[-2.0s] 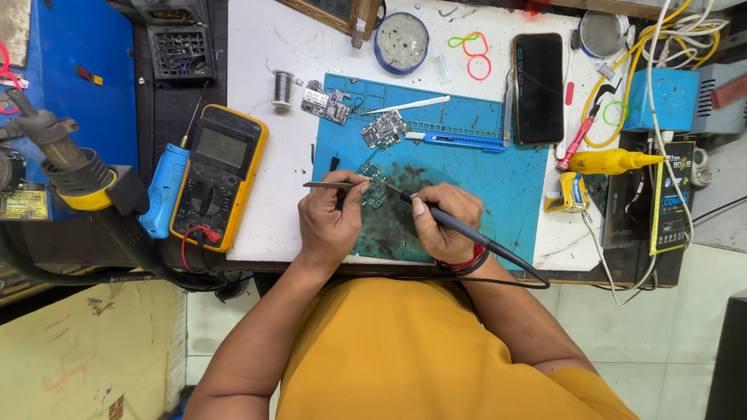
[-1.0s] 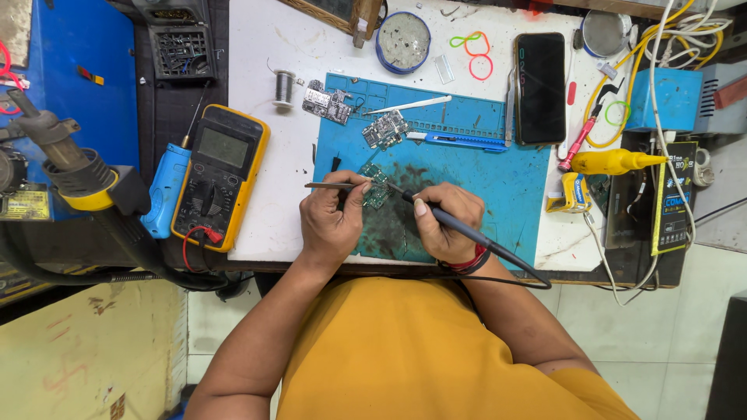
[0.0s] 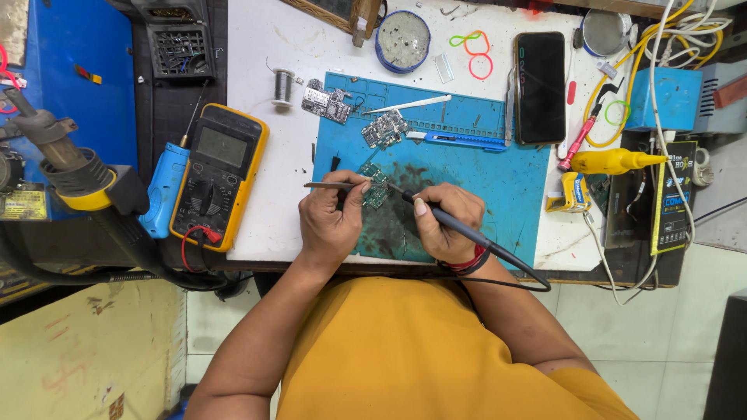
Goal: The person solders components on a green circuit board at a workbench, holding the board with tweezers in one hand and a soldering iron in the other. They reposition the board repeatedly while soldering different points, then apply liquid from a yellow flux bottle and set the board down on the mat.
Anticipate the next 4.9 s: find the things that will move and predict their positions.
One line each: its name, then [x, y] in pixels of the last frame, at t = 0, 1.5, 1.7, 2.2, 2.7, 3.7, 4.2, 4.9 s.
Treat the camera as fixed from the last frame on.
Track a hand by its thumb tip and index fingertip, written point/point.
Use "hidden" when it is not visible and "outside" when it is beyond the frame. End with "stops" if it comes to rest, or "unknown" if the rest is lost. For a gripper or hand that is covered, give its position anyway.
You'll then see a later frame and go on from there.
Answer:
dark grey soldering iron: [455, 224] [393, 223] [390, 215] [407, 188] [422, 171] [419, 180] [446, 233] [457, 231]
metal tweezers: [337, 186] [291, 186] [288, 186] [303, 179] [325, 174] [316, 180] [324, 179] [326, 181]
small circuit board with silver shields: [385, 129] [385, 129] [385, 129] [396, 134] [408, 139] [431, 133] stops
left hand: [367, 184]/[361, 179] [316, 177]/[307, 172] [312, 179]/[304, 174] [331, 175]/[325, 170] [355, 175]/[349, 173] [350, 177]/[343, 172] [355, 176]/[350, 174] [358, 178]/[351, 175]
right hand: [419, 198]/[420, 201] [384, 217]/[376, 183] [378, 213]/[377, 184] [394, 180]/[389, 149] [408, 162]/[408, 140] [390, 181]/[406, 140] [411, 208]/[414, 205] [437, 217]/[436, 210]

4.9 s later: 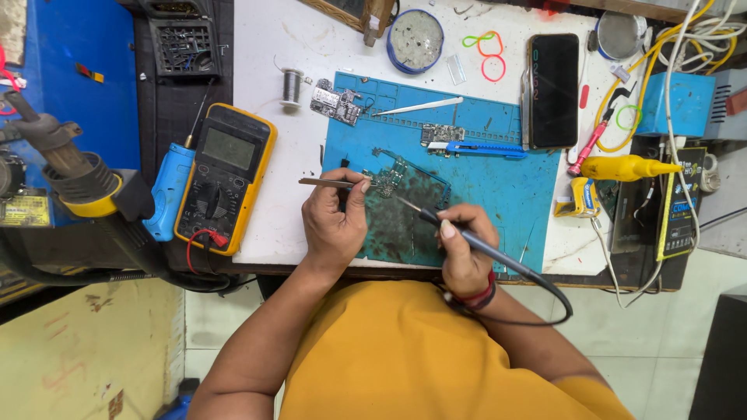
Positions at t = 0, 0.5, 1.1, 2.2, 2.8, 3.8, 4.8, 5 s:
right hand: [447, 222]/[445, 214] [428, 213]/[430, 211] [424, 214]/[426, 210] [423, 212]/[424, 209] [423, 212]/[426, 208] stops

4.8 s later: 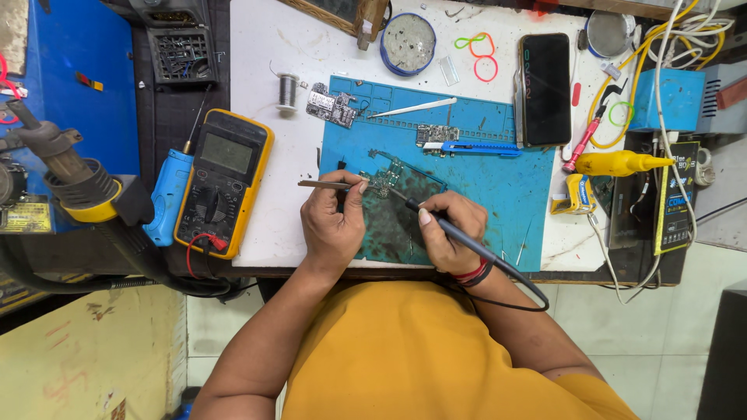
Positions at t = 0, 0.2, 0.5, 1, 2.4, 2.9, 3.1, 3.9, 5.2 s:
dark grey soldering iron: [455, 233] [455, 233] [456, 235] [453, 235] [452, 233] [453, 234] [453, 234] [452, 234] [517, 228]
right hand: [424, 209]/[426, 207] [425, 210]/[427, 208] [423, 212]/[425, 210] [422, 213]/[425, 211] [420, 211]/[422, 209] [421, 211]/[423, 209] [422, 211]/[424, 209] [419, 211]/[422, 208] [494, 194]/[498, 192]

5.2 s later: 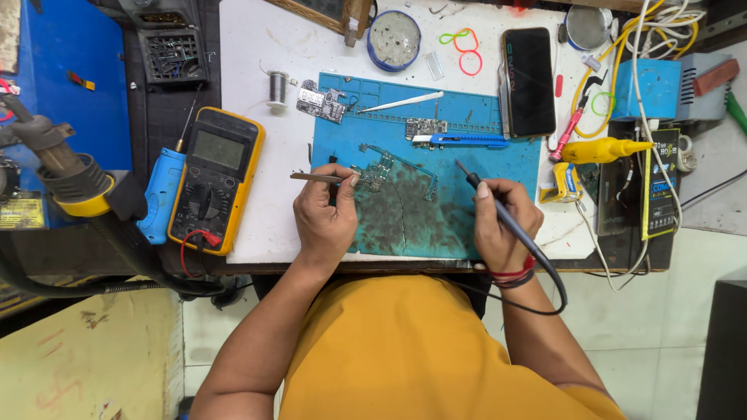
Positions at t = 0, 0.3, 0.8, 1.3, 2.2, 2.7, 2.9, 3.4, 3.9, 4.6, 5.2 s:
dark grey soldering iron: [507, 217] [489, 231] [432, 204] [433, 216] [438, 228] [438, 229] [436, 228] [435, 228] [435, 227] [439, 240] [437, 239]
right hand: [483, 185]/[487, 183] [463, 204]/[466, 197] [416, 183]/[426, 175] [406, 195]/[418, 181] [405, 204]/[412, 204] [405, 205]/[411, 205] [404, 204]/[409, 204] [403, 205]/[408, 203] [404, 204]/[407, 203] [408, 214]/[411, 211] [405, 212]/[409, 209]

